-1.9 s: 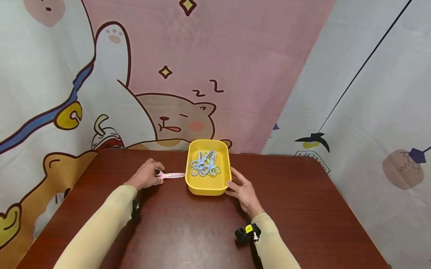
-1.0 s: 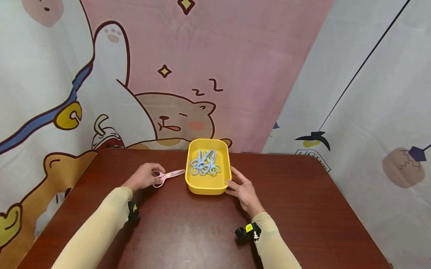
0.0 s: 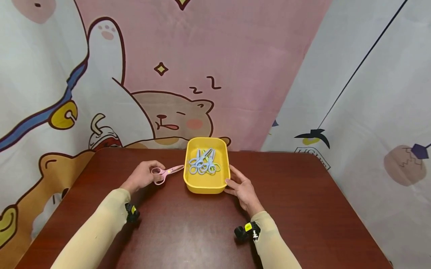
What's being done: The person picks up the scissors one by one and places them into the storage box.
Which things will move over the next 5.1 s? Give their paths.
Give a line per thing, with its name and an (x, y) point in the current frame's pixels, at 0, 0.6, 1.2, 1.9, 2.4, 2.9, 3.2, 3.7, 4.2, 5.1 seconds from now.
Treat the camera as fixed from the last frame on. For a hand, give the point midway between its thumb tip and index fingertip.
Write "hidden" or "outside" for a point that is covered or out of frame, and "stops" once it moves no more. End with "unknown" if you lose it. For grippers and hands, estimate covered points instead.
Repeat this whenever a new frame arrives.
pink scissors: (166, 173) (167, 169) (167, 166) (167, 163) (168, 161) (171, 160) (173, 159) (176, 159) (179, 159) (183, 156)
left hand: (168, 174) (170, 171) (169, 168) (168, 164) (170, 163) (172, 162) (174, 161) (178, 161) (181, 161) (186, 158)

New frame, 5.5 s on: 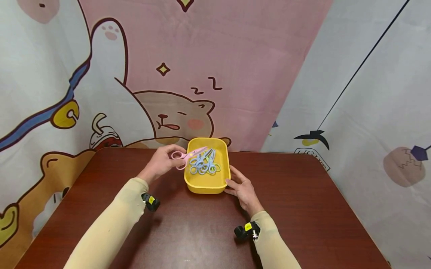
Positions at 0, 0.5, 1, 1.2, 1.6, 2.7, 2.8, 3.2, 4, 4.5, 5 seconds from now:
pink scissors: (188, 155) (191, 155) (195, 154) (196, 154) (199, 152) (202, 150) (202, 150) (203, 151) (205, 153) stops
left hand: (190, 157) (194, 157) (197, 156) (198, 155) (202, 153) (205, 150) (205, 151) (205, 151) (207, 153) (209, 153) (211, 153)

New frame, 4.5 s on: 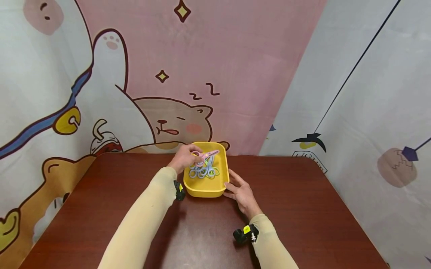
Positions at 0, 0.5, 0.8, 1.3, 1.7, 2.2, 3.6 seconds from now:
pink scissors: (204, 156) (205, 157) (207, 156) (209, 158) (210, 160) (210, 164) (211, 169)
left hand: (207, 157) (209, 156) (211, 157) (213, 157) (213, 160) (214, 163) (214, 165)

